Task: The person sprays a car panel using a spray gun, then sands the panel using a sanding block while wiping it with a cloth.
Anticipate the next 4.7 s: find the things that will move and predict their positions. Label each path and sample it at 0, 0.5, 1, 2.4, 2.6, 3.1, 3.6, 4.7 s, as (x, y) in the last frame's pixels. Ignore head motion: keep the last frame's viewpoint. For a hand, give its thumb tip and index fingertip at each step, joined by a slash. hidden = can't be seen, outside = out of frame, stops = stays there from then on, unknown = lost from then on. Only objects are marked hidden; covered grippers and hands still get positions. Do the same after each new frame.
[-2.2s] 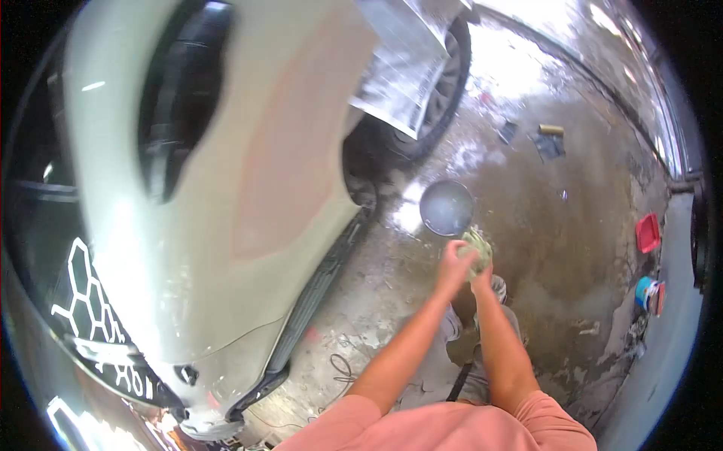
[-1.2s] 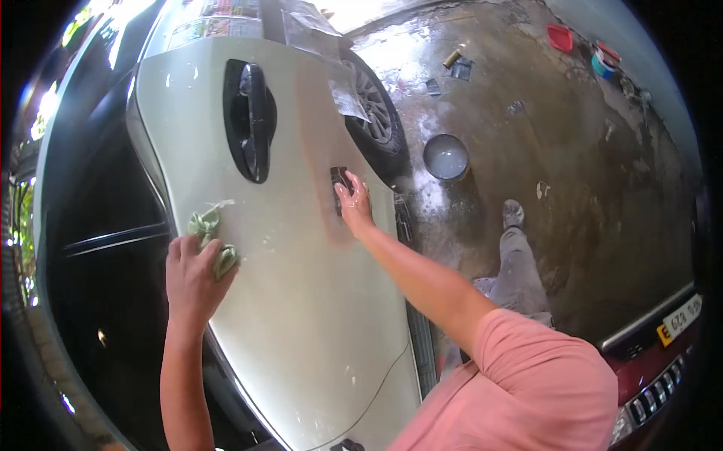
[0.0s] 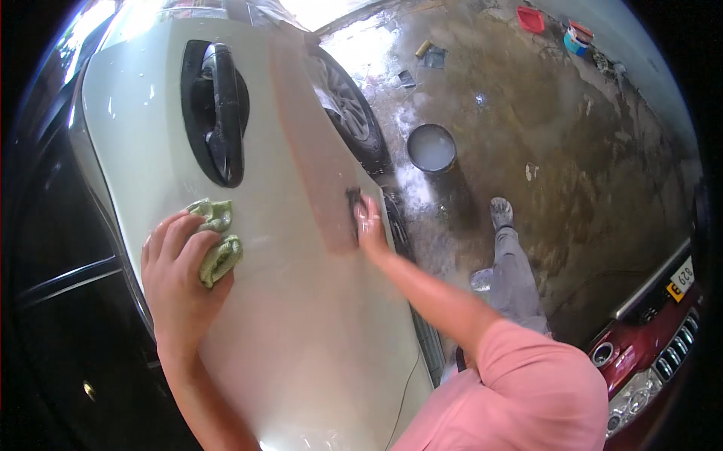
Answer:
dark sanding block: (355, 211) (346, 205) (346, 186) (329, 226) (318, 154) (344, 185) (344, 222) (339, 156)
right hand: (353, 204)/(358, 190) (347, 210)/(352, 190) (344, 186)/(350, 173) (324, 220)/(332, 197) (320, 164)/(331, 145) (344, 189)/(352, 177) (344, 215)/(350, 201) (339, 160)/(345, 143)

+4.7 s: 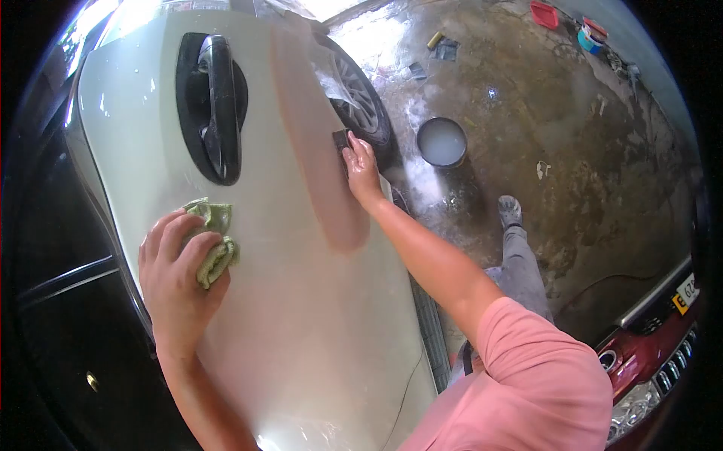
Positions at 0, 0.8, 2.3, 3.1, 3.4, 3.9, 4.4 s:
dark sanding block: (343, 148) (338, 183) (314, 162) (334, 199) (337, 217) (340, 214) (345, 158)
right hand: (344, 153)/(350, 134) (340, 198)/(347, 173) (312, 178)/(319, 144) (331, 207)/(341, 178) (334, 215)/(345, 188) (339, 212)/(350, 188) (341, 169)/(350, 149)

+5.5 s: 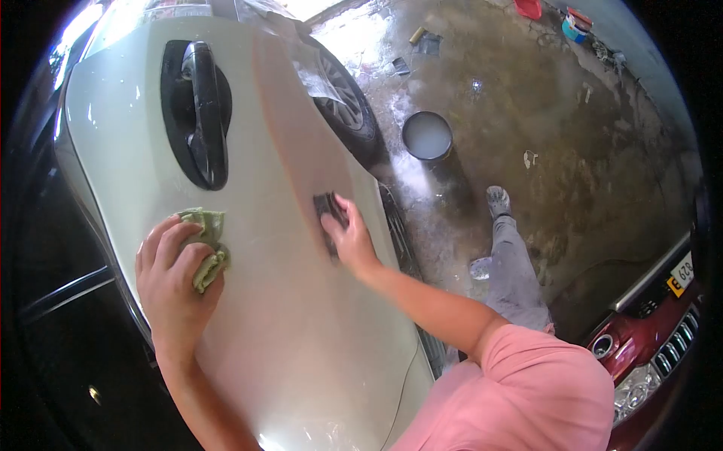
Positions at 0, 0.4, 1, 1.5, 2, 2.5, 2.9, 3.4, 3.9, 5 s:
green cloth: (207, 246) (209, 246) (207, 245) (210, 237) (211, 238) (212, 238) (205, 235) (173, 221) (448, 55) outside
dark sanding block: (329, 216) (328, 200) (323, 171) (332, 150) (334, 160) (330, 182) (355, 147) (596, 163) (575, 54) hidden
left hand: (207, 269)/(201, 257) (207, 269)/(203, 258) (204, 271)/(200, 257) (206, 270)/(212, 245) (204, 268)/(208, 246) (204, 271)/(207, 247) (203, 269)/(203, 243) (200, 244)/(181, 231) (417, 46)/(427, 55) (297, 166)/(295, 170)
right hand: (328, 204)/(335, 188) (330, 203)/(338, 183) (325, 178)/(333, 155) (332, 159)/(338, 144) (332, 177)/(340, 157) (332, 195)/(339, 172) (354, 143)/(363, 135) (590, 160)/(590, 157) (578, 50)/(565, 37) outside

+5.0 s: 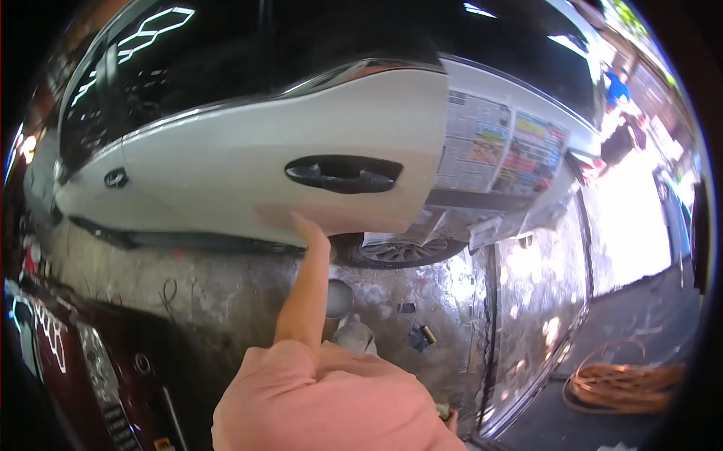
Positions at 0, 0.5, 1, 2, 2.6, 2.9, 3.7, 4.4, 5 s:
green cloth: (442, 410) hidden hidden (407, 337) (309, 342) (299, 360) (265, 374) (295, 331) (275, 140)
dark sanding block: hidden hidden hidden (421, 340) (340, 340) (315, 342) (273, 348) (282, 308) (283, 238)
left hand: (298, 214)/(305, 209) (266, 216)/(277, 204) (269, 217)/(275, 207) (390, 312)/(392, 307) (298, 338)/(304, 321) (294, 356)/(302, 325) (257, 359)/(265, 336) (266, 318)/(259, 290) (273, 231)/(266, 239)
right hand: (433, 415)/(448, 410) (445, 375)/(460, 369) (450, 358)/(464, 350) (414, 349)/(412, 327) (345, 333)/(335, 328) (323, 332)/(312, 334) (290, 327)/(288, 327) (306, 291)/(279, 302) (284, 142)/(254, 131)

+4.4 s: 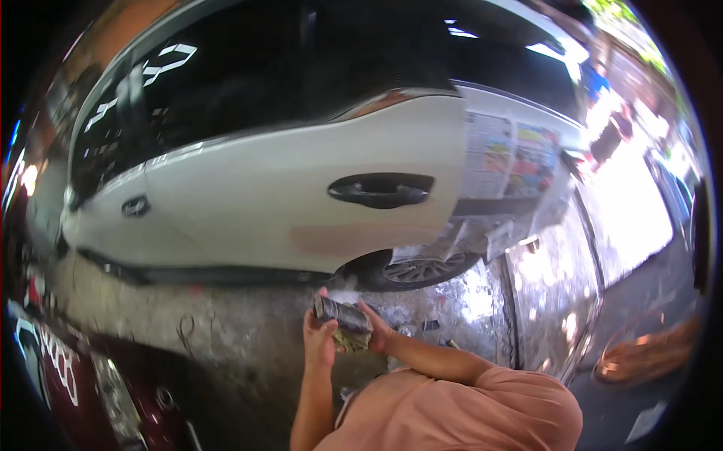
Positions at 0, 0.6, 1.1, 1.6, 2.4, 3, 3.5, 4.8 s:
green cloth: (352, 339) (334, 157) (331, 159) (327, 162) (318, 165) stops
dark sanding block: (342, 316) (322, 258) (329, 244) (349, 238) (338, 237) (305, 238) (330, 236) (335, 235)
left hand: (334, 323)/(320, 300) (312, 252)/(304, 261) (317, 242)/(312, 245) (334, 239)/(332, 244) (321, 238)/(318, 243) (298, 237)/(297, 243) (317, 235)/(313, 241) (317, 232)/(315, 239)
right hand: (360, 299)/(334, 313) (342, 159)/(313, 149) (368, 164)/(339, 164) (342, 160)/(329, 158) (334, 163)/(321, 160) (333, 162)/(314, 163) (332, 158)/(322, 157) (329, 160)/(319, 160)

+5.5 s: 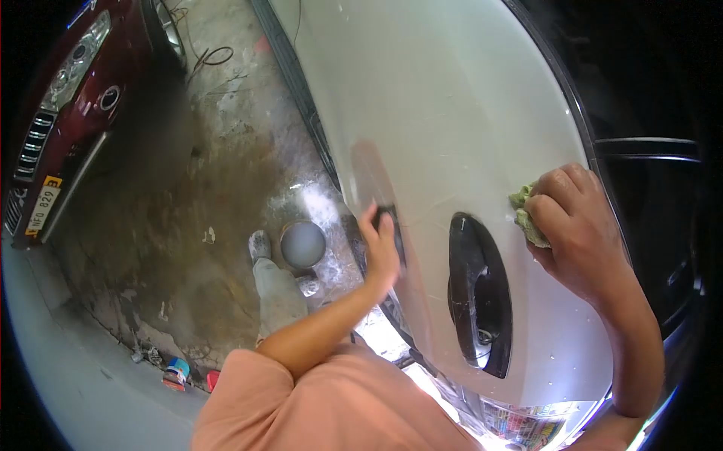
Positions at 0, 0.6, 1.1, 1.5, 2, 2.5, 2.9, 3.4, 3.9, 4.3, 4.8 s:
dark sanding block: (390, 231) (367, 182) (367, 182) (361, 173) (381, 215) (388, 233) (389, 229) (364, 181) (359, 174) (358, 176) (392, 234)
left hand: (381, 203)/(368, 194) (363, 171)/(355, 167) (364, 175)/(358, 171) (359, 165)/(352, 161) (374, 198)/(363, 188) (379, 210)/(367, 200) (380, 206)/(368, 196) (357, 166)/(353, 162) (355, 165)/(352, 163) (357, 166)/(353, 166) (387, 217)/(373, 202)
right hand: (532, 230)/(539, 217) (531, 233)/(536, 215) (531, 231)/(532, 211) (532, 228)/(528, 214) (538, 231)/(532, 214) (531, 229)/(531, 215) (530, 230)/(529, 211) stops

